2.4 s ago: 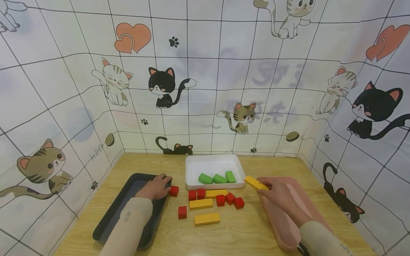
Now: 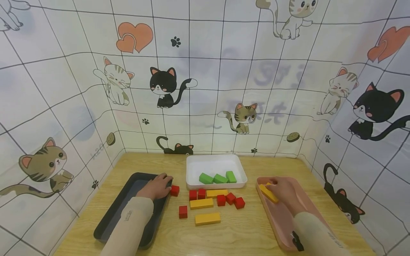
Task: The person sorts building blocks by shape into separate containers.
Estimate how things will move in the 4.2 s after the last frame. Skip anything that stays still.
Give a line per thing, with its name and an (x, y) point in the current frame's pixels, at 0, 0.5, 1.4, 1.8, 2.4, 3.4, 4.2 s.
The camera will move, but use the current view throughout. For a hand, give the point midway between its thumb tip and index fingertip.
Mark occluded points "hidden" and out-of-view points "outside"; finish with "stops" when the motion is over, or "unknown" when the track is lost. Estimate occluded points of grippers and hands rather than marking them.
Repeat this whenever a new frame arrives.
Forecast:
right hand: (272, 183) (260, 182) (231, 191) (223, 205) (214, 214) (213, 223) (214, 221)

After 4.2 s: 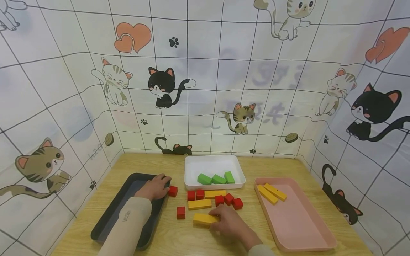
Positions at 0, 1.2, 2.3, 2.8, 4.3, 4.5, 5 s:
long yellow block: (206, 220) (248, 195) (275, 203) (272, 211) hidden (273, 211) (273, 211)
right hand: (212, 222) (253, 200) (281, 206) (279, 208) (251, 199) (247, 198) (233, 198)

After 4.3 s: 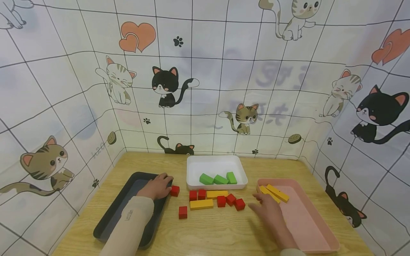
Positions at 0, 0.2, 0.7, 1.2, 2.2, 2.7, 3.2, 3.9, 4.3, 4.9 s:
long yellow block: (202, 204) (202, 204) (202, 204) (202, 204) (201, 204) (201, 207) (200, 209) (211, 201) (219, 198) (234, 195)
right hand: (254, 200) (249, 199) (235, 199) (218, 203) (206, 204) (206, 209) (205, 210) (217, 204) (224, 202) (238, 200)

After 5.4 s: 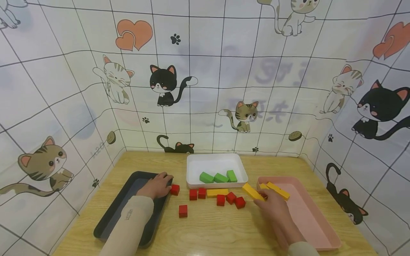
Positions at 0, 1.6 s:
long yellow block: (254, 193) (288, 208)
right hand: (259, 196) (296, 205)

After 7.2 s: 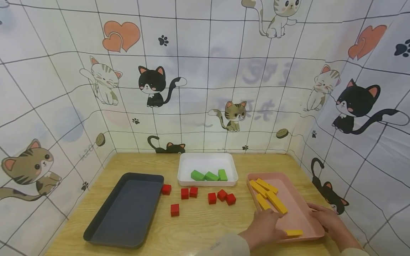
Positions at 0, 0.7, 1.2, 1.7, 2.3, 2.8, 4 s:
long yellow block: (291, 233) (279, 228) stops
left hand: (288, 226) (264, 212) (250, 204) (239, 201) (225, 195) (215, 193) (186, 193)

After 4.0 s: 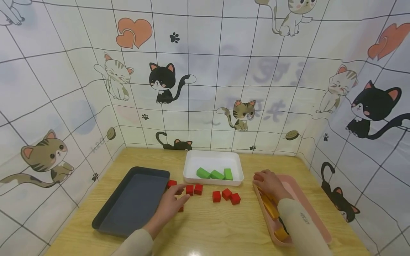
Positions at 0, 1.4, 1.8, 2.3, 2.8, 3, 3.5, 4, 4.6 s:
red cube: (181, 208) (181, 208) (181, 208) (180, 206) (181, 206) (182, 206) (182, 196) (165, 183) (150, 176)
left hand: (191, 190) (185, 197) (185, 200) (183, 204) (184, 207) (185, 207) (184, 197) (168, 184) (151, 177)

